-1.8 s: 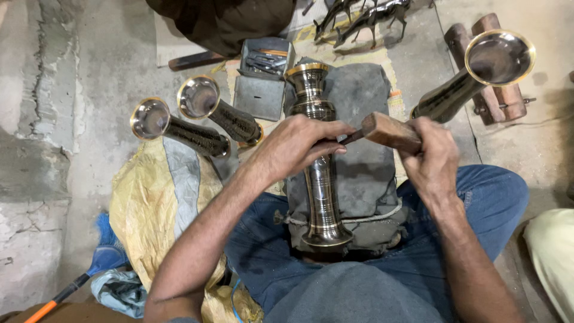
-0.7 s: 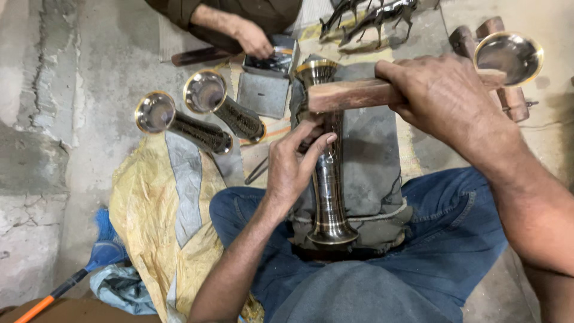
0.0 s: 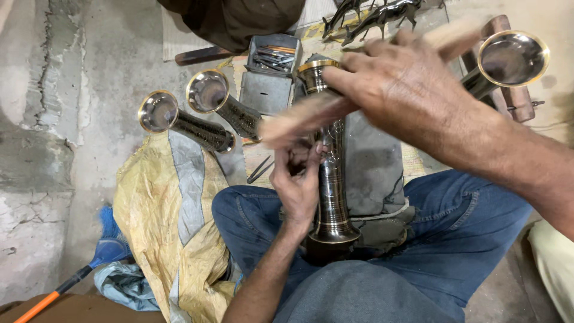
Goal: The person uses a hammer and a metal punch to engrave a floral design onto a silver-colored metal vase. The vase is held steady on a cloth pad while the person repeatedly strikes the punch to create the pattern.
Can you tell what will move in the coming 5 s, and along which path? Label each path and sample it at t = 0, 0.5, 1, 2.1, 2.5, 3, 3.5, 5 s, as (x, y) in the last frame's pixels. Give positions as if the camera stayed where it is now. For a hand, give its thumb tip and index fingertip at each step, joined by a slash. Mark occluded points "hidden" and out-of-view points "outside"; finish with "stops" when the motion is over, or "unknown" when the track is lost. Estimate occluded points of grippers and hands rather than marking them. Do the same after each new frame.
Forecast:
wooden block mallet: (372, 85) (371, 87) (399, 77) (354, 77) (411, 75) (409, 90) (413, 85) (388, 60)
metal engraving punch: (305, 146) (305, 143) (312, 142) (328, 88) (352, 89) (354, 89) (351, 90) (309, 116)
left hand: (317, 148)/(307, 146) (316, 145)/(304, 142) (326, 144)/(314, 141) (336, 98)/(328, 72) (350, 107)/(352, 80) (353, 106)/(356, 81) (348, 109)/(351, 83) (319, 123)/(308, 111)
right hand: (355, 90)/(341, 79) (352, 89)/(341, 72) (375, 84)/(366, 76) (347, 90)/(362, 69) (407, 94)/(420, 71) (399, 106)/(414, 89) (409, 97)/(422, 84) (377, 62)/(375, 44)

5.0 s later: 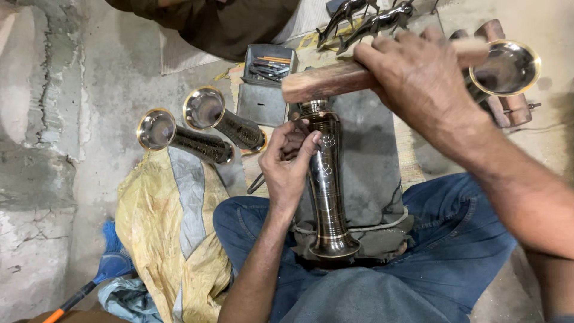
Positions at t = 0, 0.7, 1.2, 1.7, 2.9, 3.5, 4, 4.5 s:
wooden block mallet: (381, 72) (370, 86) (389, 81) (369, 97) (348, 100) (400, 84) (420, 87) (400, 96)
metal engraving punch: (305, 128) (307, 135) (310, 142) (313, 142) (293, 108) (348, 95) (349, 98) (348, 104)
left hand: (315, 135)/(304, 123) (319, 144)/(303, 128) (322, 146)/(310, 141) (327, 148)/(312, 144) (308, 122)/(294, 103) (349, 113)/(348, 84) (349, 116)/(352, 85) (343, 121)/(345, 98)
right hand: (370, 73)/(367, 57) (356, 83)/(360, 76) (363, 85)/(352, 70) (363, 108)/(362, 84) (326, 129)/(336, 66) (394, 103)/(406, 75) (404, 101)/(422, 95) (398, 114)/(411, 94)

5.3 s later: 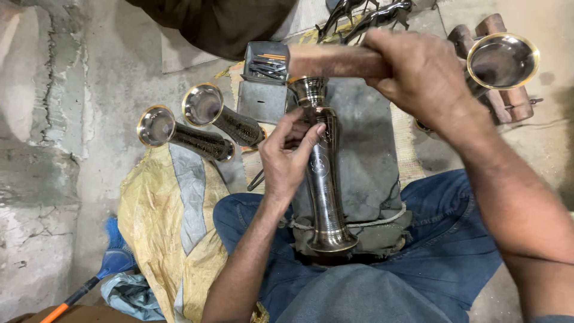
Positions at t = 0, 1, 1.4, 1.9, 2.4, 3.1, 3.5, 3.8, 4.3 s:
wooden block mallet: (372, 63) (371, 91) (380, 94) (365, 96) (352, 93) (358, 94) (389, 84) (420, 76) (409, 87)
metal engraving punch: (312, 119) (319, 127) (319, 131) (312, 134) (268, 147) (300, 98) (348, 90) stops
left hand: (318, 128)/(306, 111) (326, 140)/(314, 121) (327, 142)/(317, 132) (323, 143)/(311, 131) (275, 141)/(266, 137) (310, 104)/(298, 83) (350, 105)/(349, 77) stops
right hand: (366, 76)/(374, 53) (367, 97)/(365, 72) (372, 100)/(370, 80) (359, 107)/(346, 74) (336, 124)/(337, 66) (335, 107)/(349, 58) (386, 104)/(397, 76) (393, 93)/(404, 85) (400, 99)/(416, 89)

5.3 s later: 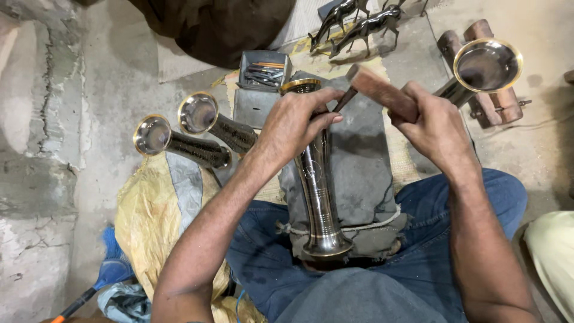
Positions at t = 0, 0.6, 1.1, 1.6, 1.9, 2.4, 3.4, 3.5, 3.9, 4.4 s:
wooden block mallet: (395, 100) (357, 95) (322, 39) (338, 93) (340, 59) (307, 35) (339, 51) (349, 58) (366, 116) (401, 85)
metal engraving punch: (341, 103) (283, 104) (278, 110) (278, 112) (285, 115) (289, 106) (300, 111) (301, 111) (324, 117) (328, 120)
left hand: (341, 119)/(342, 94) (293, 113)/(281, 95) (287, 114)/(279, 101) (287, 114)/(276, 102) (293, 115)/(279, 104) (301, 115)/(283, 101) (311, 120)/(295, 103) (312, 121)/(295, 103) (325, 136)/(319, 108) (327, 138)/(324, 110)
right hand: (393, 117)/(405, 102) (365, 102)/(357, 88) (314, 49)/(314, 33) (315, 120)/(322, 69) (332, 82)/(336, 49) (310, 59)/(314, 34) (338, 67)/(327, 38) (346, 65)/(342, 43) (365, 129)/(364, 105) (381, 107)/(396, 82)

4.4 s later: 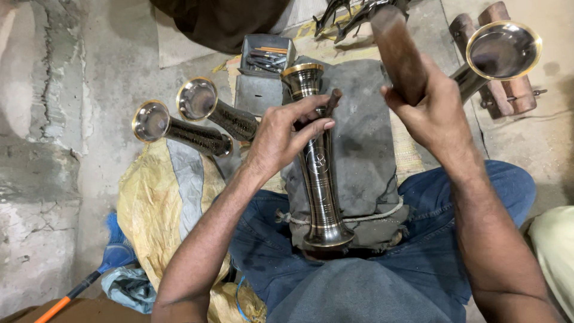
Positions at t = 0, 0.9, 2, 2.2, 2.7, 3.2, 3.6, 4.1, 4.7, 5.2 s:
wooden block mallet: (408, 72) (382, 107) (340, 92) (354, 85) (350, 86) (330, 82) (328, 82) (336, 84) (396, 117) (368, 65)
metal engraving punch: (330, 108) (323, 128) (261, 148) (265, 153) (274, 149) (305, 119) (317, 114) (310, 117) (328, 126) (303, 125)
left hand: (329, 126)/(326, 98) (323, 144)/(322, 115) (266, 150)/(260, 134) (269, 155)/(264, 141) (280, 153)/(276, 138) (310, 134)/(299, 109) (322, 129)/(315, 100) (312, 127)/(306, 102) (331, 140)/(338, 117) (310, 129)/(300, 112)
right hand: (386, 95)/(403, 68) (387, 116)/(392, 97) (316, 123)/(326, 52) (333, 115)/(342, 54) (325, 117)/(339, 49) (312, 114)/(336, 55) (314, 108)/(316, 57) (318, 112)/(332, 62) (399, 123)/(405, 106) (349, 73)/(356, 54)

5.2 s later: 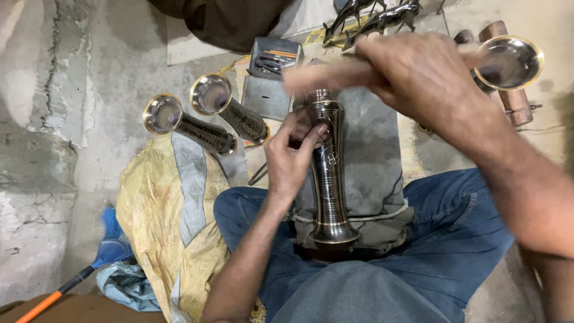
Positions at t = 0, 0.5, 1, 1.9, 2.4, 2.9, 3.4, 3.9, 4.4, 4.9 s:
wooden block mallet: (381, 70) (365, 76) (348, 108) (418, 120) (410, 148) (416, 117) (375, 80) (364, 68) (399, 116) (413, 159)
metal engraving punch: (313, 126) (306, 143) (318, 138) (341, 125) (349, 145) (343, 131) (314, 123) (303, 135) (341, 131) (352, 150)
left hand: (320, 129)/(311, 112) (312, 144)/(299, 142) (317, 161)/(301, 152) (337, 142)/(345, 115) (344, 156)/(360, 139) (336, 148)/(348, 125) (320, 133)/(312, 114) (307, 134)/(296, 127) (338, 149)/(346, 121) (340, 161)/(358, 144)
right hand: (362, 76)/(371, 58) (354, 93)/(333, 81) (337, 122)/(321, 111) (397, 127)/(414, 113) (409, 140)/(419, 139) (416, 124)/(425, 117) (378, 87)/(364, 61) (344, 68)/(338, 62) (400, 128)/(412, 112) (412, 141)/(423, 145)

